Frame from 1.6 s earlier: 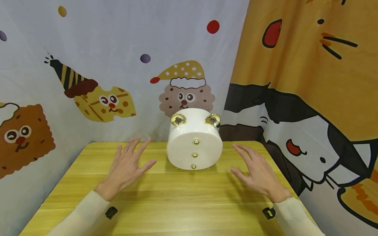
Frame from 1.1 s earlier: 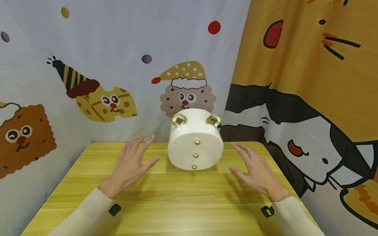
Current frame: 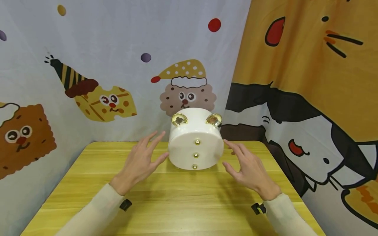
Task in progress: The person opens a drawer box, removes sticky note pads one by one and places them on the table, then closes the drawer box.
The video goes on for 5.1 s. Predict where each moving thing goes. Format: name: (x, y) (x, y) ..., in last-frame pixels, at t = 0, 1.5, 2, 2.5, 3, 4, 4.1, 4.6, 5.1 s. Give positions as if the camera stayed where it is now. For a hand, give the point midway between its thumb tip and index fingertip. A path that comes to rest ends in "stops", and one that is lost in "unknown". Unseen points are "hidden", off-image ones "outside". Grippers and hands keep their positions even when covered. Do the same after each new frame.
left hand: (166, 144) (178, 137) (181, 136) (185, 135) (188, 134) (188, 132) stops
right hand: (226, 153) (215, 150) (211, 149) (206, 148) (202, 146) (196, 145) stops

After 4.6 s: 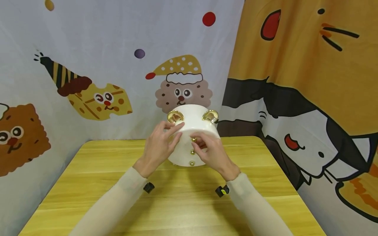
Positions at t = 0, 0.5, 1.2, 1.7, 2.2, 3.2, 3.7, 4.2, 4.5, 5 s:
right hand: (192, 141) (192, 140) (192, 142) (193, 143) (193, 145) (194, 149) stops

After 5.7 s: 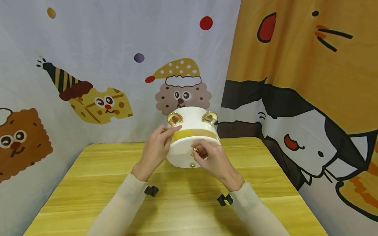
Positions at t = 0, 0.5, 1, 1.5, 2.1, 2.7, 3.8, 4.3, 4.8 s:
white drawer with gold knob: (190, 146) (190, 146) (190, 148) (190, 149) (190, 151) (190, 154) (191, 157) (192, 159) (192, 160)
right hand: (194, 151) (193, 152) (193, 154) (193, 156) (194, 158) (194, 161) (196, 167) (196, 169) (195, 172)

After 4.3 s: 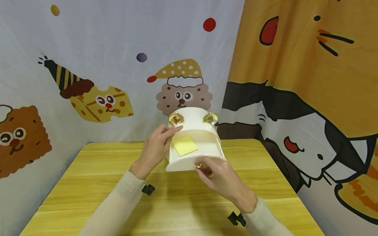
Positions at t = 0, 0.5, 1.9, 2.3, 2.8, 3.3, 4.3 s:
right hand: (197, 170) (197, 172) (198, 179) (197, 179) (202, 177) (210, 166) (210, 145)

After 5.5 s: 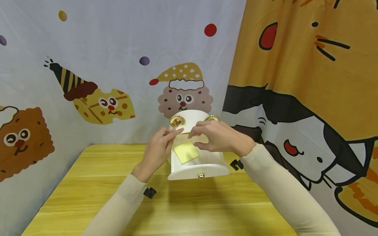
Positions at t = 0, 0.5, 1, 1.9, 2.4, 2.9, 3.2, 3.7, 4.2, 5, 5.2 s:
right hand: (193, 143) (191, 148) (188, 153) (186, 157) (186, 158) (185, 157) (185, 158) (185, 157) (186, 157) (186, 154) (186, 153)

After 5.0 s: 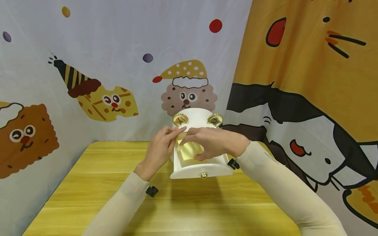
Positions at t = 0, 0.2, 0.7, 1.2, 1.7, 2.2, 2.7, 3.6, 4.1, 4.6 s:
yellow sticky note pad: (191, 149) (191, 148) (193, 144) (198, 144) (207, 148) (215, 150) (223, 150) (236, 150) (240, 152) (242, 154)
right hand: (189, 153) (189, 152) (190, 148) (196, 149) (204, 152) (215, 153) (223, 153) (236, 152) (239, 153) (242, 155)

